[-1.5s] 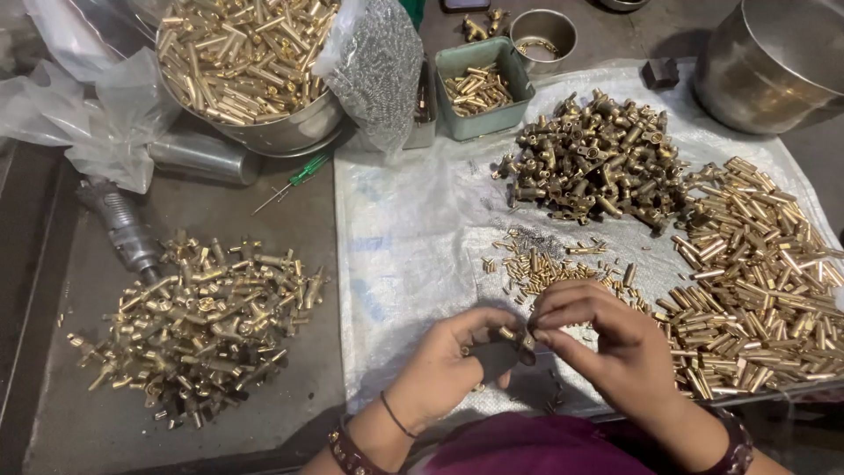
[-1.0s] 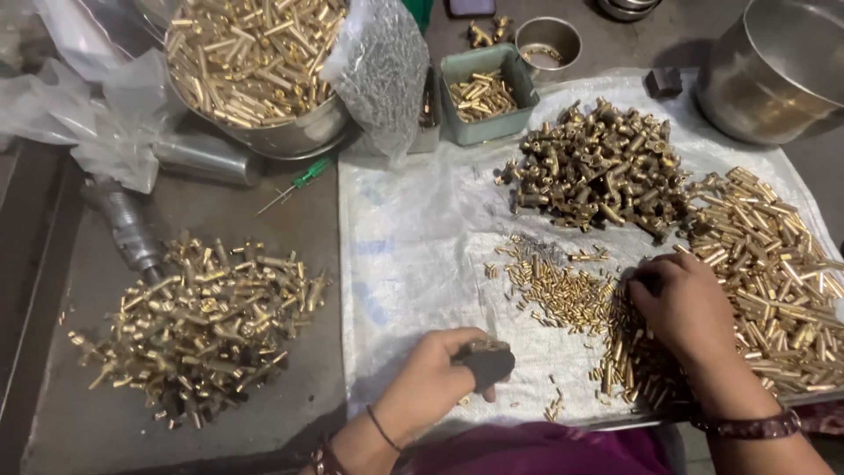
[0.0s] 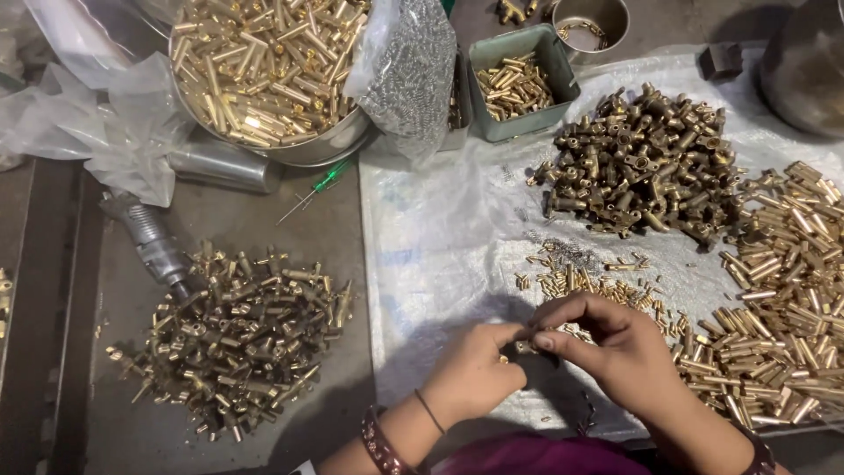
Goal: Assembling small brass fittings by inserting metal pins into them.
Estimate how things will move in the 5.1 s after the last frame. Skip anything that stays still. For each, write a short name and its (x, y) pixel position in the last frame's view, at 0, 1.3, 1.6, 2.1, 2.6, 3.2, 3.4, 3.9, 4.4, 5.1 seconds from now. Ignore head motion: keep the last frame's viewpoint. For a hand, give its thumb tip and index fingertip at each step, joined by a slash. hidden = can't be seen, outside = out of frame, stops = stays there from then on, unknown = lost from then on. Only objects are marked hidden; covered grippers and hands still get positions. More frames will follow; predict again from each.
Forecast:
brass flanged fitting: (525, 344) (491, 349) (515, 362) hidden hidden hidden hidden hidden hidden hidden
brass flanged fitting: hidden hidden hidden hidden hidden (495, 312) (496, 320) (520, 345) (509, 331) (532, 356)
left hand: (530, 365)/(537, 348) (485, 314)/(506, 333) (512, 333)/(532, 342) (320, 331)/(293, 285) (527, 322)/(536, 269) (503, 339)/(521, 312) (519, 332)/(526, 317) (530, 369)/(543, 355) (525, 350)/(539, 333) (540, 380)/(548, 367)
right hand: (547, 342)/(547, 328) (530, 359)/(519, 337) (541, 368)/(545, 352) (615, 317)/(617, 300) (635, 181)/(640, 158) (548, 230)/(541, 213) (550, 233)/(541, 222) (541, 359)/(543, 343) (621, 280)/(623, 260) (551, 349)/(547, 341)

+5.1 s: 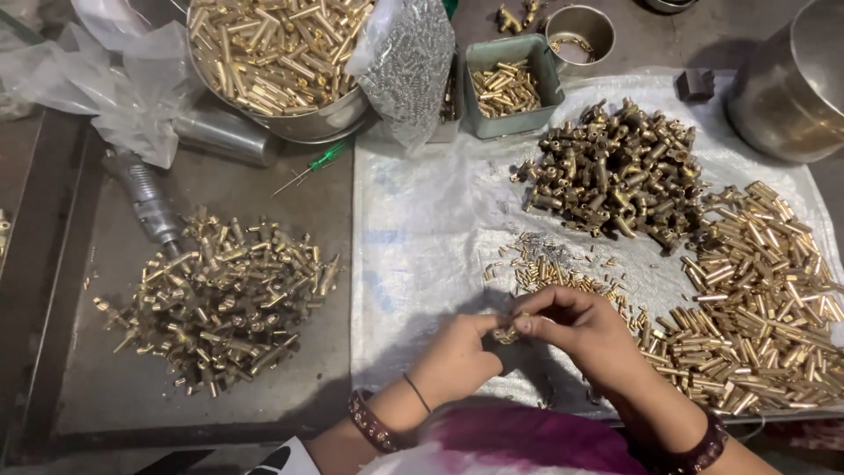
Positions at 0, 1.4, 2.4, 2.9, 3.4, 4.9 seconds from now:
brass flanged fitting: (505, 334) (474, 327) hidden hidden hidden hidden
brass flanged fitting: hidden hidden (477, 314) (483, 311) (484, 325) (495, 321)
left hand: (511, 356)/(519, 345) (469, 306)/(485, 312) (483, 340)/(499, 322) (478, 338)/(498, 326) (478, 348)/(499, 323) (485, 346)/(506, 332)
right hand: (523, 326)/(520, 319) (487, 325)/(487, 309) (519, 239)/(522, 223) (522, 273)/(522, 260) (505, 326)/(506, 297) (517, 294)/(511, 290)

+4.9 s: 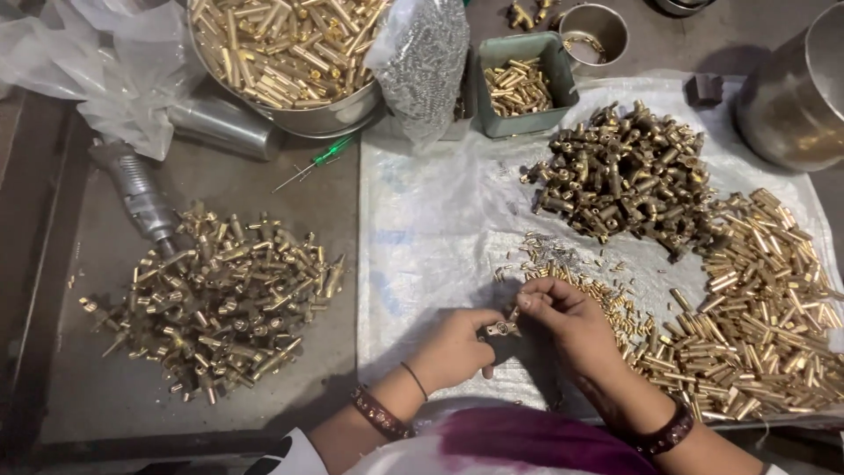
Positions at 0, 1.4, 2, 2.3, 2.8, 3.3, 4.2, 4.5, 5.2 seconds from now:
brass flanged fitting: (502, 327) (467, 315) (463, 335) (473, 352) (464, 348) (471, 352) (473, 356) (472, 359) hidden
brass flanged fitting: hidden hidden hidden (610, 222) (498, 291) (480, 310) (488, 314) (483, 316) (480, 333)
left hand: (492, 353)/(514, 338) (461, 276)/(482, 305) (470, 297)/(489, 309) (486, 315)/(495, 339) (477, 311)/(498, 305) (496, 324)/(499, 315) (492, 337)/(505, 315) (496, 334)/(504, 323) (492, 348)/(507, 324)
right hand: (525, 301)/(519, 297) (503, 316)/(504, 305) (486, 323)/(493, 308) (604, 232)/(617, 211) (517, 296)/(507, 273) (504, 314)/(499, 281) (520, 316)/(513, 297) (534, 321)/(520, 295) (512, 342)/(510, 328)

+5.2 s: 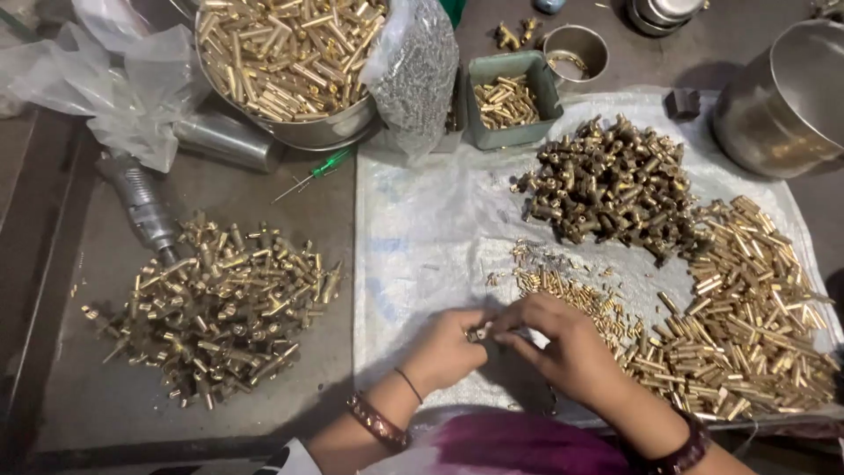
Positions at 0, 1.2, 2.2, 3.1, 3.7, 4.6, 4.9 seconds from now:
brass flanged fitting: (477, 334) (479, 330) (473, 302) (482, 315) (493, 325) (469, 318) (464, 316)
brass rod insert: hidden hidden hidden (626, 266) (503, 318) hidden hidden
left hand: (489, 349)/(504, 325) (490, 346)/(499, 332) (492, 310)/(501, 303) (498, 329)/(509, 323) (506, 343)/(505, 330) (473, 292)/(488, 316) (459, 287)/(479, 298)
right hand: (508, 339)/(506, 326) (501, 335)/(503, 320) (621, 270)/(618, 257) (627, 277)/(626, 264) (514, 314)/(508, 312) (509, 292)/(501, 275) (490, 314)/(484, 300)

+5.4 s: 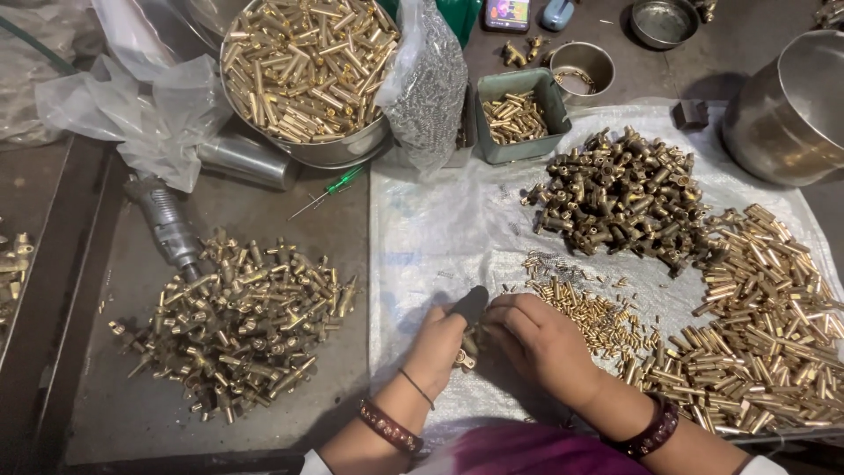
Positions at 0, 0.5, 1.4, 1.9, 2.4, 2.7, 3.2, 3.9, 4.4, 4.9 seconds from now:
brass flanged fitting: hidden hidden hidden (530, 344) (530, 335) (538, 361) (510, 275) (539, 344) (536, 328) (537, 338)
left hand: (471, 312)/(483, 319) (482, 321)/(491, 326) (473, 318)/(462, 271) (524, 370)/(534, 349) (524, 363)/(536, 342) (552, 384)/(566, 360) (515, 291)/(514, 256) (539, 369)/(562, 352) (542, 347)/(555, 334) (530, 360)/(550, 341)
right hand: (493, 332)/(491, 317) (498, 345)/(508, 331) (639, 254)/(630, 227) (592, 292)/(596, 275) (589, 317)/(581, 304) (555, 363)/(554, 347) (671, 315)/(670, 298) (733, 303)/(740, 286) (581, 346)/(566, 310) (563, 324)/(560, 322)

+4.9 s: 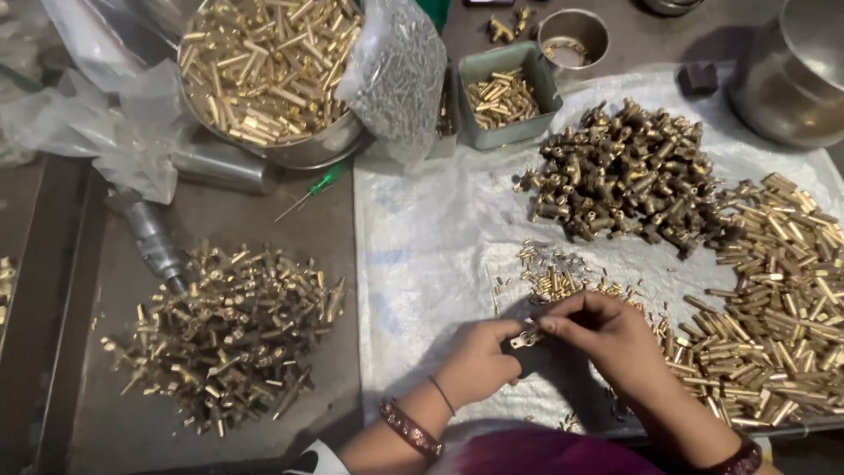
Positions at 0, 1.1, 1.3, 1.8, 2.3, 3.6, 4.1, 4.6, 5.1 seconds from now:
brass flanged fitting: (527, 338) (470, 338) (469, 332) (481, 350) hidden hidden hidden hidden hidden
brass flanged fitting: hidden hidden hidden hidden (593, 234) (501, 334) stops
left hand: (521, 362)/(542, 341) (471, 312)/(486, 333) (462, 297)/(481, 325) (474, 324)/(494, 333) (487, 326)/(502, 339) (518, 353)/(527, 340) (513, 356)/(521, 338) (510, 360)/(519, 344) (496, 357)/(519, 335)
right hand: (552, 323)/(550, 320) (514, 294)/(513, 280) (497, 333)/(486, 317) (492, 347)/(491, 329) (583, 247)/(592, 225) (552, 341)/(544, 326) (552, 321)/(547, 315) (554, 330)/(534, 302) (548, 286)/(556, 271)

